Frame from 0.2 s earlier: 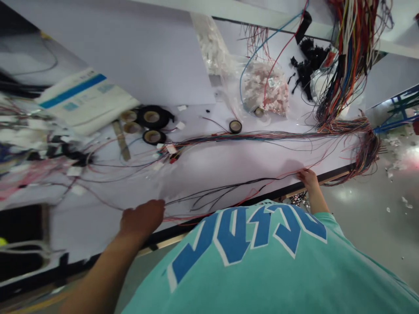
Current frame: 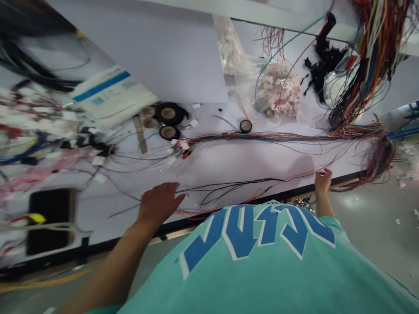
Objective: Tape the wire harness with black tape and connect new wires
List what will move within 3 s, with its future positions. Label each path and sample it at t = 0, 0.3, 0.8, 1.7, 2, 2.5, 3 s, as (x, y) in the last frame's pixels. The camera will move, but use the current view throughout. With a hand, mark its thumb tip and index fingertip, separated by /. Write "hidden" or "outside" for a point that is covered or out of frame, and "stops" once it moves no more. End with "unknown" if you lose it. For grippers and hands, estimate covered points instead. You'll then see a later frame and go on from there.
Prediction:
long multicolored wire harness: (270, 138) (268, 138) (261, 143) (276, 144) (276, 145) (277, 148) (276, 158)
left hand: (183, 191)/(182, 185) (199, 153)/(196, 140) (193, 161)/(198, 156) (239, 152)/(240, 144) (239, 151)/(242, 147) (241, 154)/(240, 155) (241, 164)/(241, 167)

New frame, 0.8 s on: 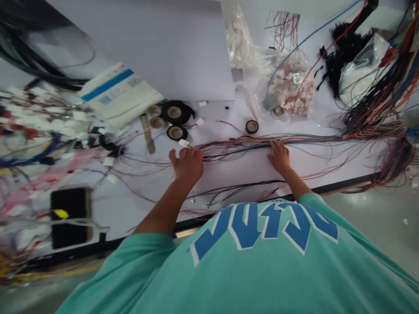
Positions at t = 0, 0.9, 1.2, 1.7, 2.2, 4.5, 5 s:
long multicolored wire harness: (268, 142) (284, 144) (284, 144) (285, 148) (283, 157) (286, 160) (286, 161)
left hand: (200, 161)/(204, 156) (246, 152)/(247, 143) (246, 151)/(249, 146) (248, 154)/(247, 155) (248, 164)/(248, 168) (246, 167)/(248, 168) (246, 167)/(247, 168)
right hand: (270, 155)/(271, 143) (305, 156)/(305, 151) (305, 154)/(308, 148) (310, 156)/(308, 152) (330, 144)/(337, 140) unknown

